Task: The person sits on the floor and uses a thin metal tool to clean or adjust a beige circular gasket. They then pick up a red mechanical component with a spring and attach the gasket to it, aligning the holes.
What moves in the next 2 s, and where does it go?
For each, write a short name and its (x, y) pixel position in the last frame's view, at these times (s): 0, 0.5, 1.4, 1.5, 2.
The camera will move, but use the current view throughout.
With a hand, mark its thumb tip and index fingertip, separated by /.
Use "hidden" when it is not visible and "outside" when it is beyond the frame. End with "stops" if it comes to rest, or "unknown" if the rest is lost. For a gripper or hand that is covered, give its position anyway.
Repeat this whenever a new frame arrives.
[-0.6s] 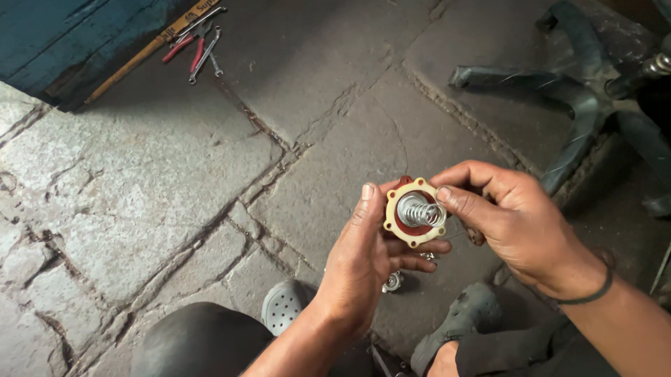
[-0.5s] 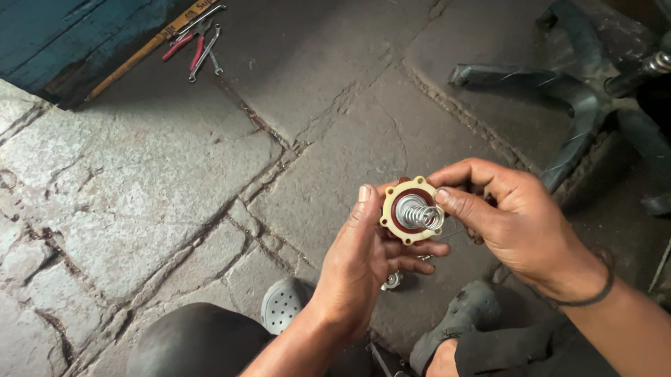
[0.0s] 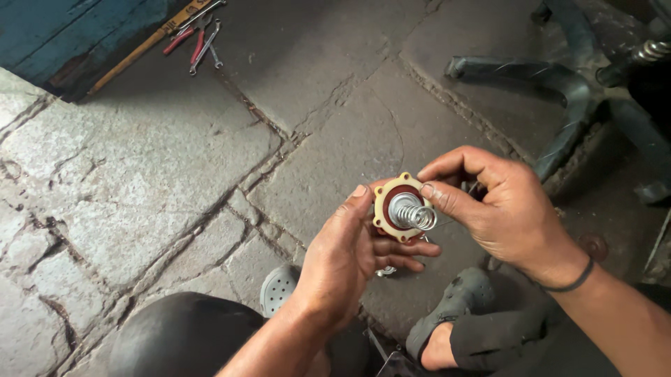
red component with spring: (405, 209) (405, 208) (405, 203) (406, 201) (411, 196)
left hand: (358, 188)/(409, 185) (365, 189)/(408, 187) (368, 201)/(402, 179) (369, 201)/(403, 177) (379, 206)/(414, 173)
right hand: (427, 193)/(424, 180) (425, 202)/(426, 176) (427, 195)/(426, 178) (429, 193)/(427, 178) (442, 184)/(443, 171)

